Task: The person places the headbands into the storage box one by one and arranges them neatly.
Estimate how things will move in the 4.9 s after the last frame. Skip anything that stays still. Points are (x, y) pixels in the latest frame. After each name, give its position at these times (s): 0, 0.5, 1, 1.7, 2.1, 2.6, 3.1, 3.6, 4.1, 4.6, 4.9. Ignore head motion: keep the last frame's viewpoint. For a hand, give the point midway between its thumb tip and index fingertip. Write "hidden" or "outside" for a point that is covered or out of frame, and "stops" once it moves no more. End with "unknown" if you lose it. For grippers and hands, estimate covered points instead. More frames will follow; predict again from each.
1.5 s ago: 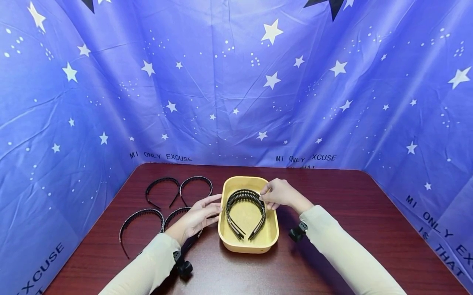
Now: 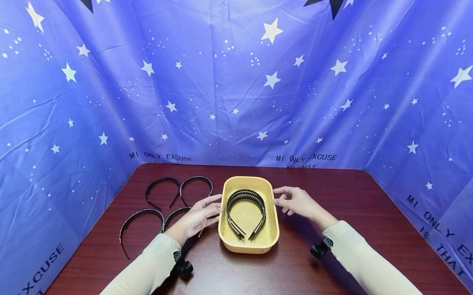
left hand: (224, 203) (224, 203) (224, 203) (221, 202) (216, 202) (210, 204) (199, 199) (184, 202) (175, 212) stops

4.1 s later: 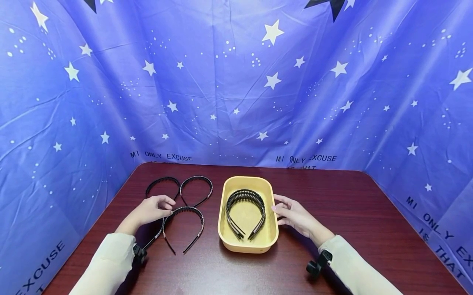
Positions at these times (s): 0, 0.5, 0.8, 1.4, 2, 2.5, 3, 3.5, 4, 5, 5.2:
black headband with pinkish decorations: (183, 226) (183, 226) (183, 226) (180, 224) (182, 218) (184, 213) (188, 205) (199, 202) (209, 200) (228, 201) (232, 202)
left hand: (175, 211) (175, 215) (175, 214) (175, 208) (175, 202) (174, 198) (178, 192) (188, 190) (196, 189) (216, 188) (220, 188)

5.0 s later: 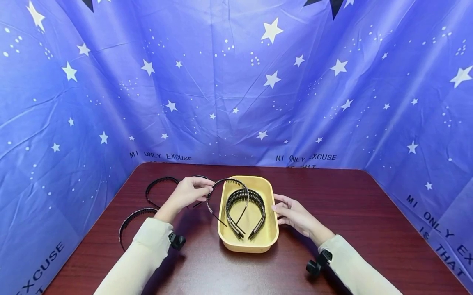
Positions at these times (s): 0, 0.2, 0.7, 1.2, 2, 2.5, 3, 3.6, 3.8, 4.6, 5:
black headband with pinkish decorations: (228, 201) (232, 202) (240, 204) (244, 206) stops
left hand: (215, 188) (219, 188) (228, 189) (233, 190) (235, 193) (235, 193) (234, 193) (234, 193) (234, 193) (223, 187) (208, 185)

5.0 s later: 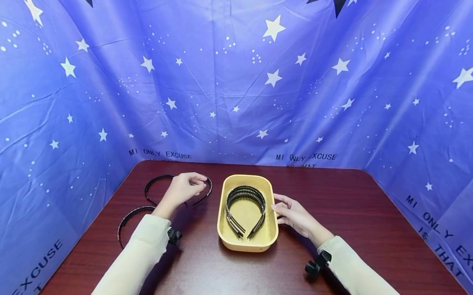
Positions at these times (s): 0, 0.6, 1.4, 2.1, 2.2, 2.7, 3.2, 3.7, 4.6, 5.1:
black headband with silver decorations: (140, 226) (140, 226) (140, 226) (140, 226) (140, 226) (140, 226) (141, 227) (142, 224) (152, 215) (162, 208)
left hand: (207, 184) (186, 187) (161, 193) (148, 200) (145, 202) (137, 210) (135, 212) (136, 210) (144, 202) (153, 195)

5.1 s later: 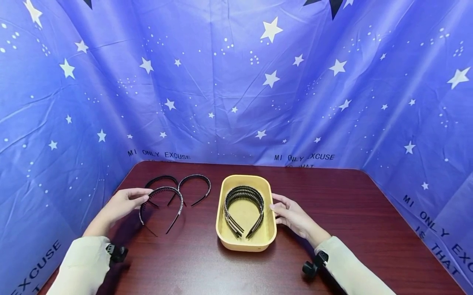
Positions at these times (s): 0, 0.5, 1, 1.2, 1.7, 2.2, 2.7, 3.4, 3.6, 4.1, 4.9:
black headband with silver decorations: (161, 208) (171, 204) (187, 201) (193, 200) (206, 197) (220, 195) (230, 196) (241, 202) (243, 203) stops
left hand: (152, 196) (161, 193) (176, 191) (182, 190) (195, 186) (207, 183) (218, 184) (229, 187) (230, 188) stops

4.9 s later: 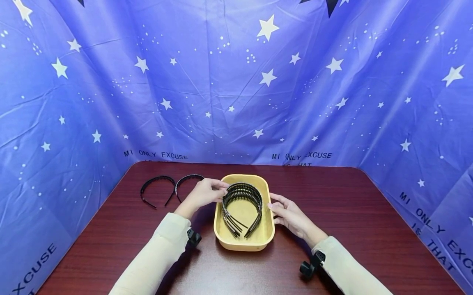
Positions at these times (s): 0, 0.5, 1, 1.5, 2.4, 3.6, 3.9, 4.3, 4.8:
left hand: (230, 190) (230, 190) (231, 190) (231, 191) (228, 189) (198, 177) (191, 176) (186, 176) (184, 176)

